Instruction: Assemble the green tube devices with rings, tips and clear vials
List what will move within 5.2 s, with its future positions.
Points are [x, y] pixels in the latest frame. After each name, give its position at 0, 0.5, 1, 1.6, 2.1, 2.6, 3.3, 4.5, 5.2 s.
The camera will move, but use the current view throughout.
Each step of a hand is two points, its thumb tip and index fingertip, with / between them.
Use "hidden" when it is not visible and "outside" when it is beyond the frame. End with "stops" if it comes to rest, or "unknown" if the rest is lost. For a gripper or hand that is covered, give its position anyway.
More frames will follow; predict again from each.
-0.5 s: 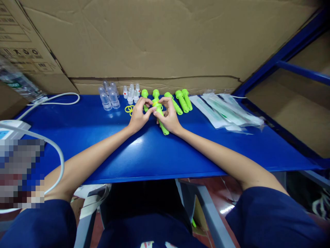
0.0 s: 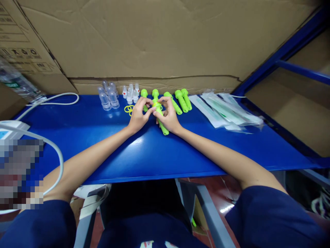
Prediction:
green plastic tube: [161, 121] [161, 120] [160, 116] [160, 114] [160, 116] [160, 118] [158, 116] stops

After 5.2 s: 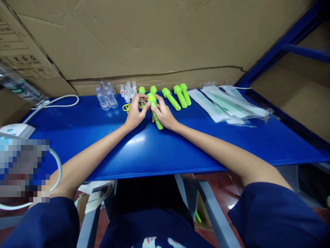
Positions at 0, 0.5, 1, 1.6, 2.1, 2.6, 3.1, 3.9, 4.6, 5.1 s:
green plastic tube: [155, 112] [154, 113] [155, 114] [154, 115] [155, 117] [155, 118] [154, 115] [155, 102] [163, 97] [163, 97]
yellow ring: [152, 100] [151, 99] [151, 101] [151, 102] [153, 104] [153, 104] [151, 102] [153, 91] [160, 93] [160, 93]
left hand: [152, 103]/[148, 97] [153, 102]/[148, 101] [152, 103]/[150, 99] [154, 104]/[152, 99] [155, 105]/[154, 100] [155, 106]/[155, 101] [153, 104]/[152, 97] [147, 99]/[148, 96] [147, 98]/[149, 100] [140, 96]/[142, 95]
right hand: [149, 105]/[150, 95] [146, 109]/[155, 101] [147, 109]/[153, 102] [142, 143]/[137, 138] [122, 194]/[139, 218] [126, 218]/[124, 231] [161, 101]/[144, 92] [151, 103]/[157, 89] [162, 107]/[157, 98] [162, 107]/[161, 95]

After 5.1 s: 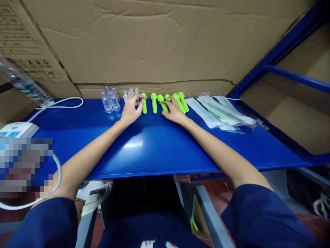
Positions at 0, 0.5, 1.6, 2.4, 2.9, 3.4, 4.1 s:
green plastic tube: [169, 99] [169, 102] [171, 108] [166, 103] [154, 117] [155, 119] [160, 123]
yellow ring: hidden [133, 114] [138, 105] [138, 104] [136, 103] [145, 104] [150, 107]
left hand: [142, 101]/[145, 100] [134, 113]/[130, 114] [138, 100]/[136, 105] [137, 98]/[136, 103] [142, 100]/[139, 102] [149, 108]/[145, 103] [152, 113]/[150, 106]
right hand: [162, 112]/[161, 101] [166, 111]/[163, 107] [167, 110]/[172, 102] [162, 108]/[163, 93] [151, 121]/[147, 109] [149, 121]/[151, 101] [152, 119]/[148, 103]

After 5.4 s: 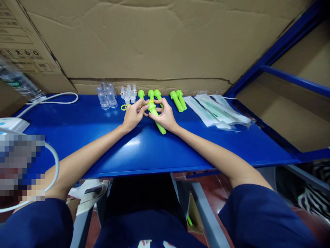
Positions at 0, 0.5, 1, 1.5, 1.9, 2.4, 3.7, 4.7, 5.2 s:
left hand: [150, 105]/[149, 106] [151, 110]/[153, 105] [150, 112]/[155, 106] [150, 113]/[155, 106] [150, 114]/[155, 107] [151, 109]/[152, 102] [148, 107]/[148, 107] [149, 108]/[150, 108] [151, 108]/[151, 106]

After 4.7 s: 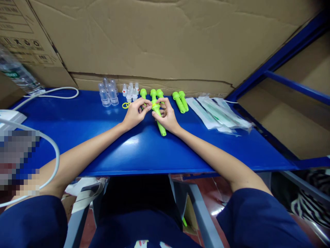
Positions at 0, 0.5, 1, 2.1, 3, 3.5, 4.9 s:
green plastic tube: [159, 119] [159, 119] [158, 120] [163, 114] [160, 114] [159, 115] [160, 112]
left hand: [151, 107]/[152, 107] [153, 108]/[154, 106] [153, 109]/[155, 106] [153, 113]/[156, 105] [151, 114]/[159, 104] [153, 112]/[156, 107] [148, 113]/[153, 108]

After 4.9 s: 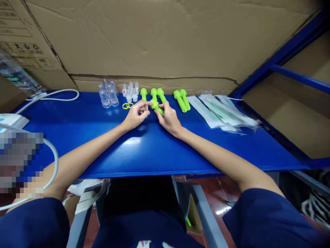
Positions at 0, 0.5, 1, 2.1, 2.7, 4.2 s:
left hand: [149, 113]/[153, 108] [148, 115]/[154, 108] [149, 114]/[157, 105] [154, 107]/[153, 102] [153, 105]/[155, 101] [153, 102]/[150, 116]
right hand: [154, 111]/[156, 108] [155, 112]/[154, 112] [154, 112]/[152, 108] [152, 112]/[154, 96] [151, 110]/[155, 99] [154, 111]/[154, 105]

